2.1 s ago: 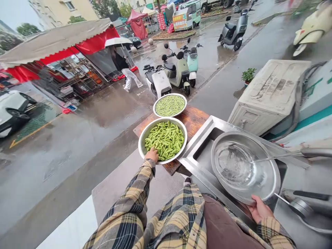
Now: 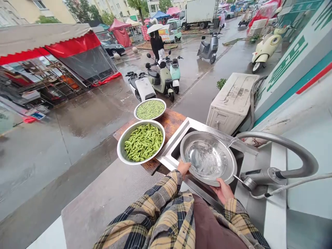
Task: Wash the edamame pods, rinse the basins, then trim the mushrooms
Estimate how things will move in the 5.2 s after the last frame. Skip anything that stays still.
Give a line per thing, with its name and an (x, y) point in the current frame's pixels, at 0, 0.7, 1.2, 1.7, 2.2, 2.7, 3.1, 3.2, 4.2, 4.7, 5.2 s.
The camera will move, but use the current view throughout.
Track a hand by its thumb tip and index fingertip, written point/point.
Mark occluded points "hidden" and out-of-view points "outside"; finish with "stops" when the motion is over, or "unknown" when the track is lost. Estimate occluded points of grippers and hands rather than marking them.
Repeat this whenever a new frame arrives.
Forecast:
empty stainless steel basin: (208, 158) (197, 151) (169, 128) (132, 127) (197, 150) (205, 160) (210, 160) (210, 160) (211, 161) (209, 160) (208, 159)
left hand: (192, 166)/(190, 161) (179, 163)/(179, 160) (169, 152)/(168, 151) unknown
right hand: (215, 178)/(216, 179) (206, 170)/(208, 171) (179, 135)/(187, 132) (146, 136)/(150, 118) (203, 171)/(204, 172) (210, 181)/(211, 180) (212, 181)/(213, 182) (212, 181)/(213, 182) (213, 183)/(212, 182) (213, 180)/(211, 181) (213, 177)/(210, 179)

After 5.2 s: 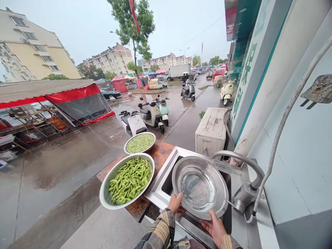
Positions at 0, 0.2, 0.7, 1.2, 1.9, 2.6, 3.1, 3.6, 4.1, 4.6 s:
empty stainless steel basin: (200, 187) (199, 188) (199, 187) (199, 187) (199, 187) (199, 187) (200, 184) (199, 185) (199, 181) (192, 179)
left hand: (181, 193)/(182, 196) (181, 192)/(182, 195) (181, 191)/(182, 195) (181, 191)/(181, 195) (182, 191)/(182, 194) (181, 191)/(182, 195) (184, 191)/(184, 195) (181, 192)/(182, 195) (183, 192)/(182, 191) (177, 189)/(175, 186)
right hand: (207, 209)/(206, 213) (207, 209)/(206, 213) (207, 208)/(206, 213) (207, 207)/(206, 213) (208, 207)/(206, 213) (208, 207)/(207, 212) (209, 207)/(207, 211) (208, 207)/(206, 212) (208, 206)/(207, 212) (214, 202)/(220, 190)

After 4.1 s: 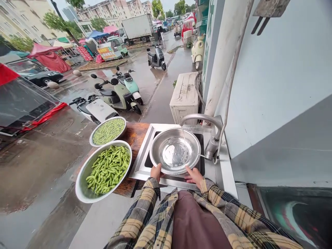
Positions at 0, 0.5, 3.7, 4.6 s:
empty stainless steel basin: (175, 151) (169, 151) (168, 154) (168, 154)
left hand: (162, 165)/(162, 163) (156, 164)/(155, 163) (169, 140)/(166, 135) (185, 138)/(185, 139)
right hand: (184, 167)/(185, 171) (189, 162)/(193, 151) (182, 163)/(186, 161) (183, 163)/(185, 162)

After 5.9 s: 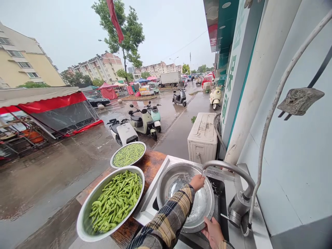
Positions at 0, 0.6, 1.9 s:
left hand: (206, 179)/(206, 181) (199, 182)/(200, 183) (170, 201)/(166, 202)

